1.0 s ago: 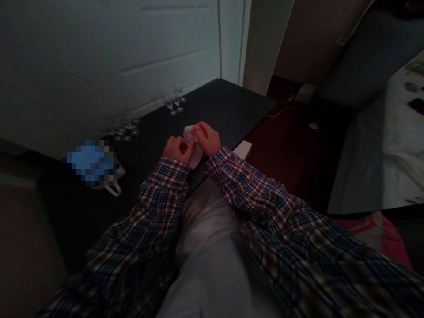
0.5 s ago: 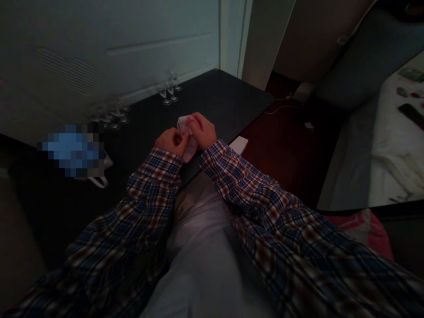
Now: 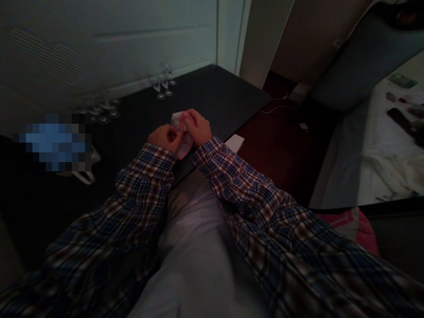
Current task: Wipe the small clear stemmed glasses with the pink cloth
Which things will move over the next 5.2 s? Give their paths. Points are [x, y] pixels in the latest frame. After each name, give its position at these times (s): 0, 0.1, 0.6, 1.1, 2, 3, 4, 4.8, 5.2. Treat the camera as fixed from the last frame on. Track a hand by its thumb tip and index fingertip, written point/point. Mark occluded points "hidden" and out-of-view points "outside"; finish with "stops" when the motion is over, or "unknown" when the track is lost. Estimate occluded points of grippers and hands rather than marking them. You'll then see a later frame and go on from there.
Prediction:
left hand: [184, 133]/[176, 138] [184, 133]/[176, 138] [185, 133]/[178, 138] [186, 134]/[178, 139] [185, 133]/[178, 138] [181, 130]/[179, 135] [175, 129]/[174, 135] [177, 130]/[173, 133] [176, 129]/[171, 130]

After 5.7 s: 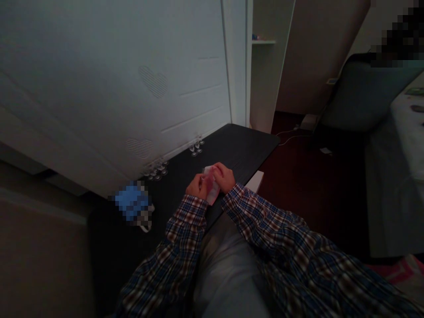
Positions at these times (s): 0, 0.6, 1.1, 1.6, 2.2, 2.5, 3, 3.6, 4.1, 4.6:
pink and white cloth: [211, 184] [212, 184] [212, 183] [211, 184] [210, 184] [211, 184] [211, 184] [211, 185] [211, 185] [206, 191]
small clear stemmed glass: [203, 179] [204, 179] [204, 179] [203, 180] [202, 179] [203, 180] [203, 178] [203, 179] [203, 180] [202, 188]
left hand: [207, 179]/[206, 179] [208, 179]/[206, 178] [209, 179]/[206, 178] [208, 179]/[205, 178] [209, 179]/[203, 177] [208, 179]/[206, 178] [209, 180]/[204, 178] [208, 179]/[206, 178] [208, 180]/[206, 182] [207, 184]/[206, 188]

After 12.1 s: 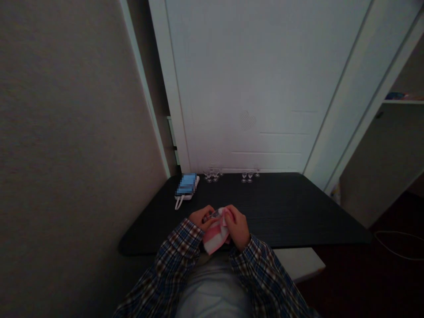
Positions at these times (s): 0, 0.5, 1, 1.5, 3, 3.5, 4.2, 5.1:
pink and white cloth: [217, 231] [217, 230] [217, 231] [218, 231] [217, 231] [217, 231] [217, 231] [239, 153]
small clear stemmed glass: [212, 216] [213, 214] [213, 215] [213, 215] [212, 215] [213, 215] [213, 215] [234, 152]
left hand: [217, 219]/[214, 215] [218, 220]/[215, 212] [217, 220]/[215, 213] [217, 219]/[215, 214] [217, 218]/[216, 216] [217, 219]/[216, 214] [218, 220]/[214, 214] [234, 149]/[237, 162]
right hand: [227, 212]/[223, 215] [227, 212]/[222, 214] [227, 212]/[222, 214] [227, 213]/[222, 215] [227, 212]/[223, 215] [227, 213]/[222, 215] [227, 213]/[222, 215] [241, 144]/[236, 143]

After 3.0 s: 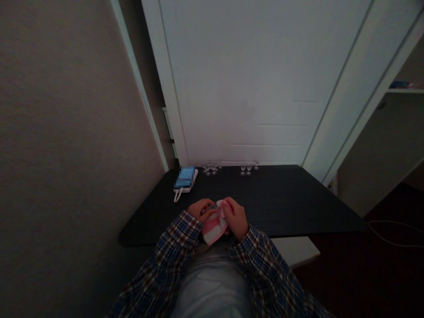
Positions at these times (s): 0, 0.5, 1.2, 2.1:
pink and white cloth: [215, 223] [216, 223] [216, 222] [237, 145]
small clear stemmed glass: [211, 208] [211, 208] [212, 207] [232, 144]
left hand: [216, 210]/[214, 208] [216, 211]/[214, 206] [216, 212]/[213, 206] [232, 141]/[235, 154]
right hand: [226, 204]/[221, 207] [225, 205]/[220, 207] [226, 205]/[220, 207] [239, 135]/[234, 134]

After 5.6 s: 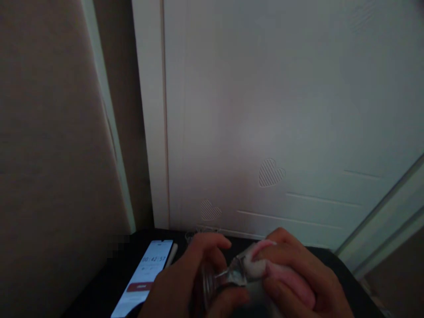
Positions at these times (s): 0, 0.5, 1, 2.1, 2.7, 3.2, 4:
pink and white cloth: [278, 278] [277, 278] [276, 278] [233, 305] [236, 303] stops

